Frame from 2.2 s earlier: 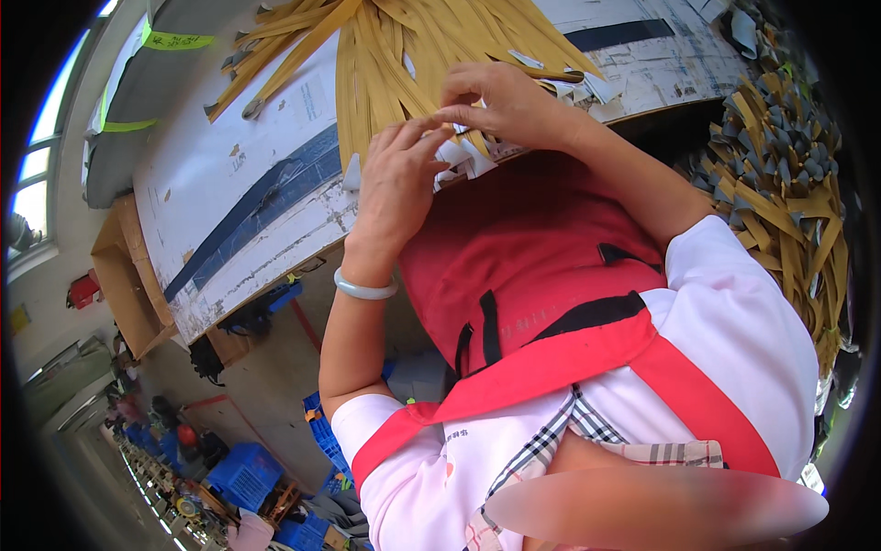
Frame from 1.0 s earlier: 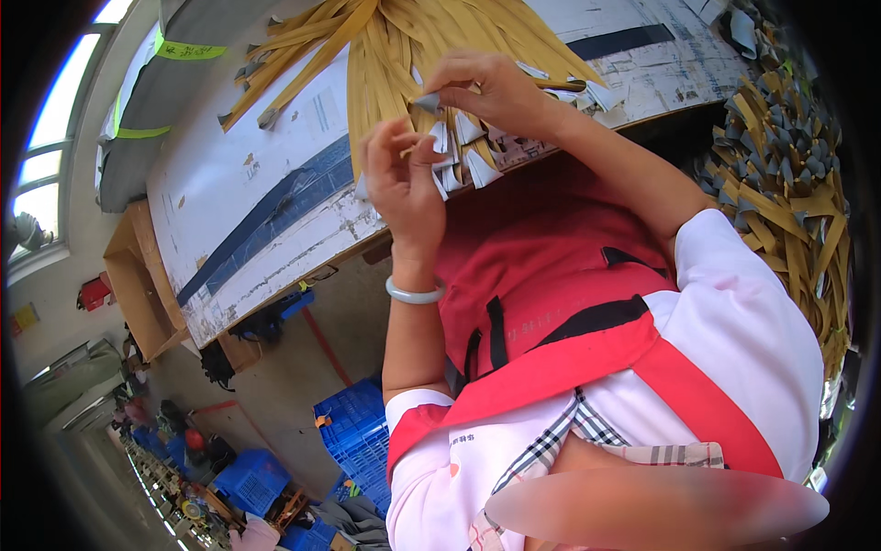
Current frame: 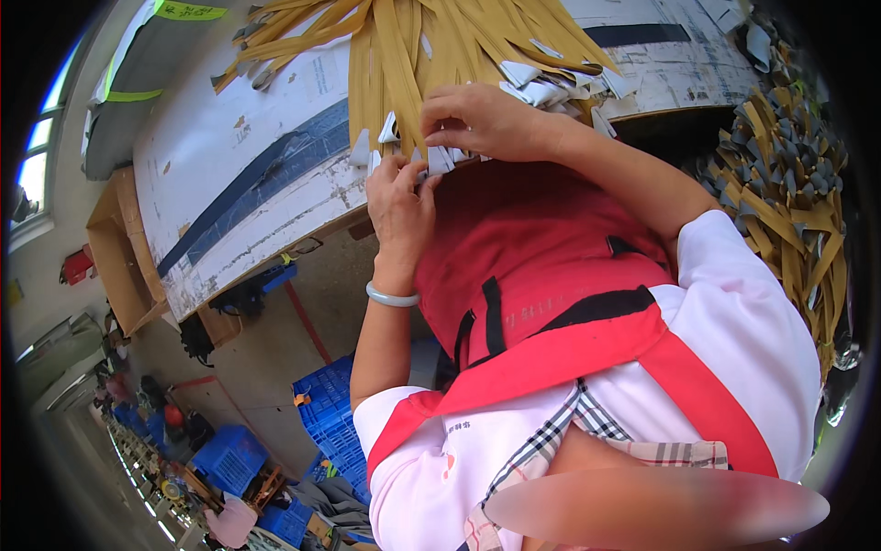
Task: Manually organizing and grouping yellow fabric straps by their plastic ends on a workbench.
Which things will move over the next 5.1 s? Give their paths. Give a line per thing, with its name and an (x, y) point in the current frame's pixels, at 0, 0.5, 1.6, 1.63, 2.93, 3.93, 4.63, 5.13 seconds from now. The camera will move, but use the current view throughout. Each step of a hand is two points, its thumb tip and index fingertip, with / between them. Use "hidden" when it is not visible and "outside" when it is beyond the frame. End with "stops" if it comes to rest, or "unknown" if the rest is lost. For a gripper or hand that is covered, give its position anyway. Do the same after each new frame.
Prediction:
yellow strap with grey tip: (401, 90) (399, 92) (404, 38) (406, 37) hidden hidden hidden hidden
left hand: (432, 177)/(422, 166) (413, 181)/(413, 178) (401, 139)/(391, 127) (406, 139)/(396, 126) (256, 167)/(249, 162) (403, 155)/(398, 144) (385, 127)/(378, 113) (404, 124)/(403, 119)
right hand: (435, 144)/(434, 133) (441, 169)/(439, 163) (412, 140)/(413, 130) (412, 136)/(416, 127) (444, 109)/(450, 105) (416, 157)/(420, 143) (409, 107)/(409, 103) (410, 107)/(414, 107)

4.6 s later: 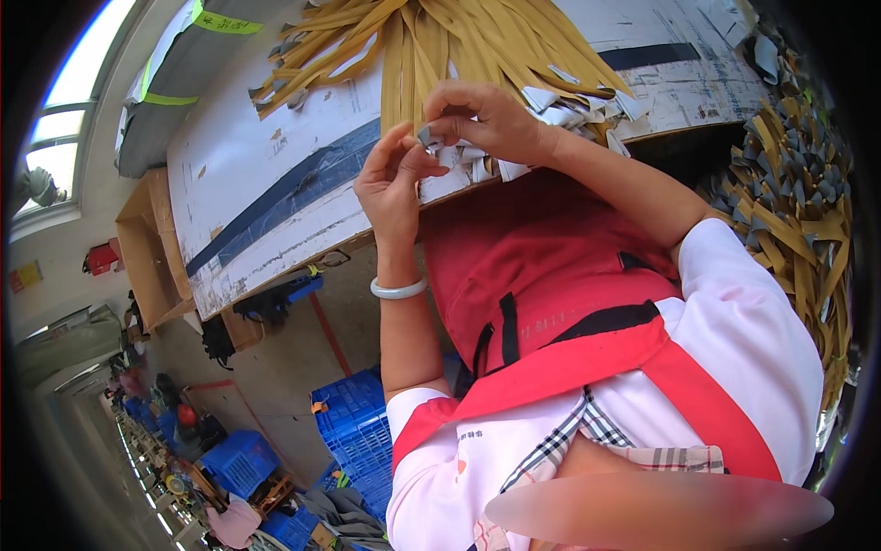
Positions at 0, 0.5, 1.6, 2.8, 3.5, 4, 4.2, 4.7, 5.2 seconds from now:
yellow strap with grey tip: (416, 76) (414, 79) (427, 64) (427, 57) (319, 65) hidden hidden hidden hidden
yellow strap with grey tip: hidden hidden (415, 90) (415, 90) (415, 90) (400, 97) (396, 90) (419, 65) (438, 71)
left hand: (413, 146)/(407, 133) (431, 143)/(430, 139) (434, 139)/(428, 129) (457, 111)/(453, 109) (287, 136)/(266, 133) (416, 195)/(415, 179) (418, 177)/(411, 165) (418, 137)/(415, 134) (421, 141)/(418, 133)
right hand: (435, 128)/(435, 124) (436, 128)/(440, 128) (445, 127)/(440, 118) (441, 73)/(443, 71) (460, 47)/(466, 59) (434, 167)/(438, 161) (435, 165)/(430, 155) (428, 144)/(440, 133) (437, 119)/(441, 121)

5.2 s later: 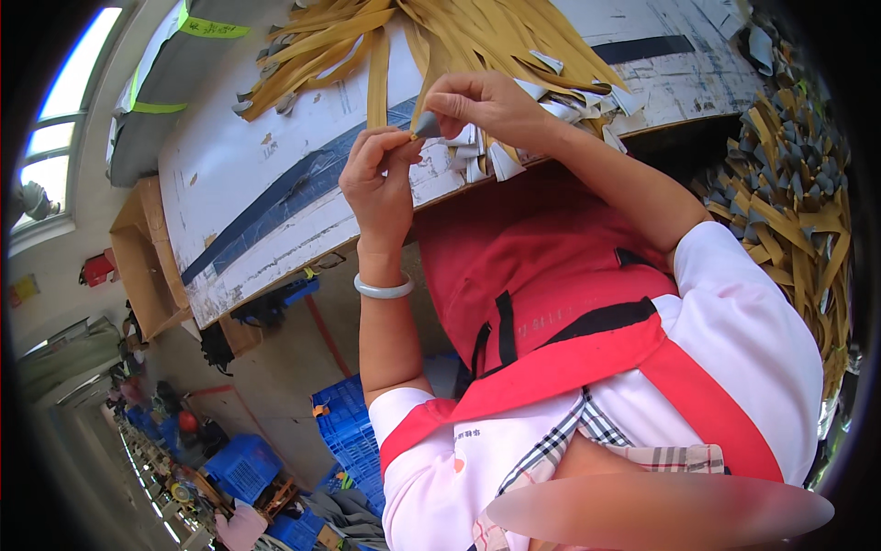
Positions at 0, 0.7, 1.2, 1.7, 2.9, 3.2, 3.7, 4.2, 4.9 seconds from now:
yellow strap with grey tip: (377, 85) (373, 111) (407, 58) (412, 61) (329, 62) hidden hidden hidden hidden
left hand: (415, 142)/(411, 134) (388, 185)/(380, 179) (405, 143)/(393, 123) (417, 136)/(405, 130) (253, 174)/(241, 174) (452, 150)/(456, 141) (485, 121)/(480, 108) (456, 101)/(452, 92) (446, 109)/(442, 87)
right hand: (431, 119)/(435, 120) (418, 177)/(416, 170) (405, 125)/(416, 124) (419, 124)/(425, 125) (494, 47)/(505, 60) (502, 112)/(503, 106) (492, 99)/(486, 93) (470, 111)/(474, 101) (463, 95)/(468, 89)

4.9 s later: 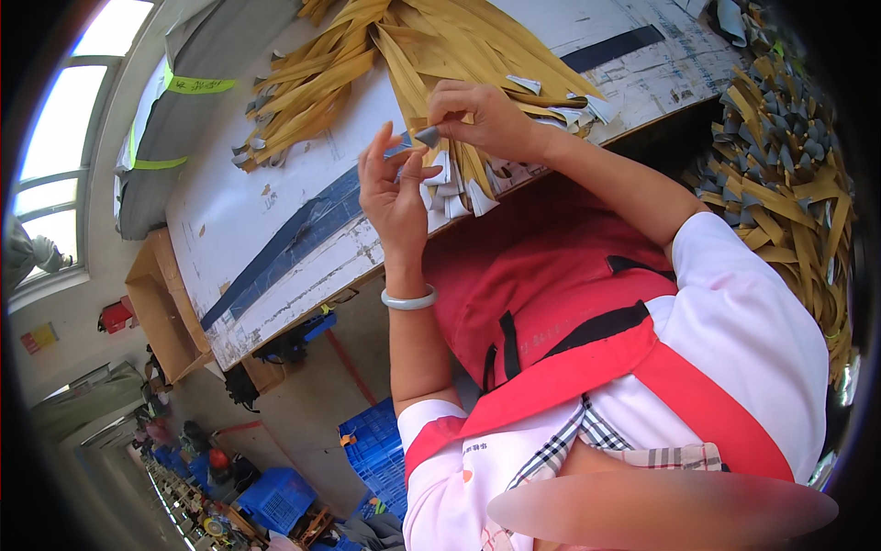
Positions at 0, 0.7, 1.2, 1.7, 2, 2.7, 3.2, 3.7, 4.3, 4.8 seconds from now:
yellow strap with grey tip: (403, 85) (317, 117) (317, 117) hidden hidden hidden hidden hidden hidden hidden
yellow strap with grey tip: hidden hidden (425, 64) (415, 58) (412, 53) (405, 58) (420, 62) (326, 96) hidden hidden
left hand: (420, 152)/(411, 132) (284, 202)/(274, 197) (485, 120)/(481, 103) (442, 121)/(437, 111) (440, 119)/(435, 109) (431, 122)/(427, 121) (427, 134)/(427, 119) (288, 180)/(283, 177) (459, 149)/(458, 142) (470, 152)/(470, 146)
right hand: (433, 135)/(436, 129) (502, 78)/(513, 79) (494, 113)/(496, 104) (459, 116)/(452, 107) (448, 112)/(448, 104) (437, 128)/(450, 121) (450, 118)/(449, 115) (521, 60)/(520, 65) (528, 77)/(525, 72) (545, 57)/(535, 45)

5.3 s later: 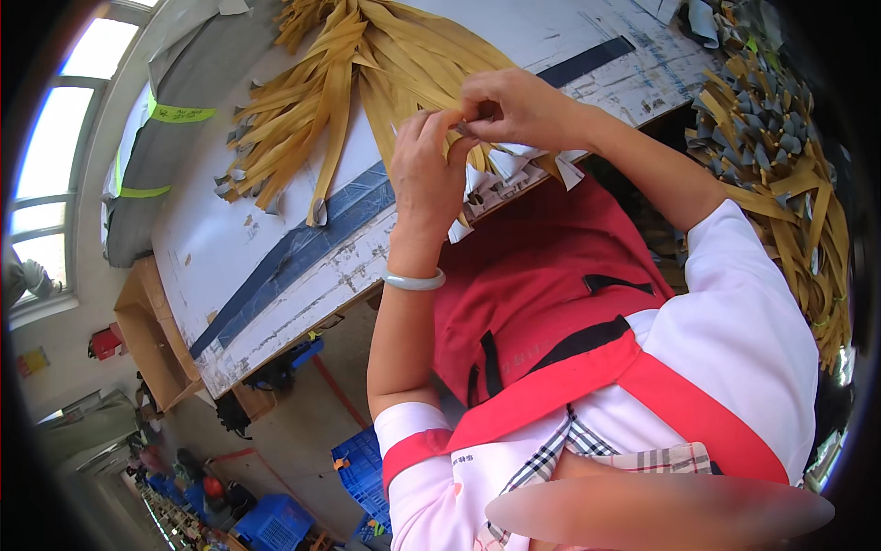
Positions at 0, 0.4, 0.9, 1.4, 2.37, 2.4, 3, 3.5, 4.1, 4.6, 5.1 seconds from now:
yellow strap with grey tip: (417, 85) (373, 90) (375, 92) (375, 92) (290, 147) (290, 147) hidden hidden hidden hidden hidden
yellow strap with grey tip: hidden hidden hidden hidden hidden hidden (409, 103) (394, 101) (408, 110) (352, 117) (352, 117)
left hand: (467, 138)/(456, 122) (413, 144)/(404, 137) (404, 158)/(396, 151) (399, 149)/(396, 150) (296, 200)/(290, 197) (327, 198)/(322, 195) (429, 176)/(422, 166) (418, 156)/(415, 158) (442, 169)/(439, 173) (356, 196)/(348, 186) (405, 208)/(402, 203)
right hand: (475, 128)/(484, 116) (429, 141)/(423, 137) (415, 145)/(412, 142) (413, 149)/(421, 144) (452, 180)/(450, 171) (455, 189)/(450, 181) (443, 177)/(439, 164) (425, 153)/(432, 143) (451, 149)/(457, 152) (463, 146)/(469, 146) (419, 206)/(415, 194)

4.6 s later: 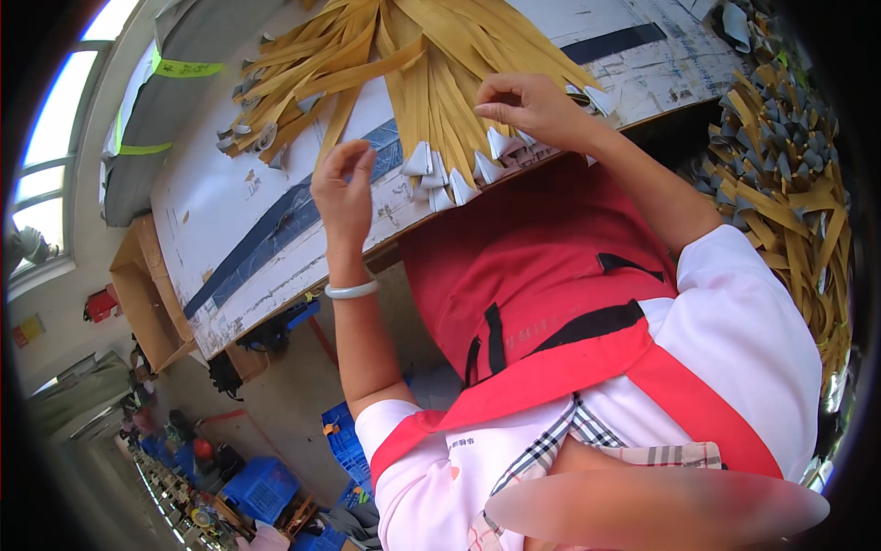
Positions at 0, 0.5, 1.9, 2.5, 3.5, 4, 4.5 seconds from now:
yellow strap with grey tip: hidden (418, 86) (424, 80) (423, 80) (321, 77) (347, 42) (347, 42)
left hand: (366, 152)/(358, 142) (417, 168)/(414, 163) (422, 137)/(414, 135) (425, 146)/(408, 135) (260, 145)/(264, 148) (430, 186)/(422, 179) (421, 179)/(417, 174)
right hand: (484, 109)/(489, 110) (432, 167)/(429, 155) (437, 135)/(447, 128) (434, 149)/(443, 141) (465, 92)/(476, 101) (451, 147)/(454, 137) (431, 175)/(430, 163)

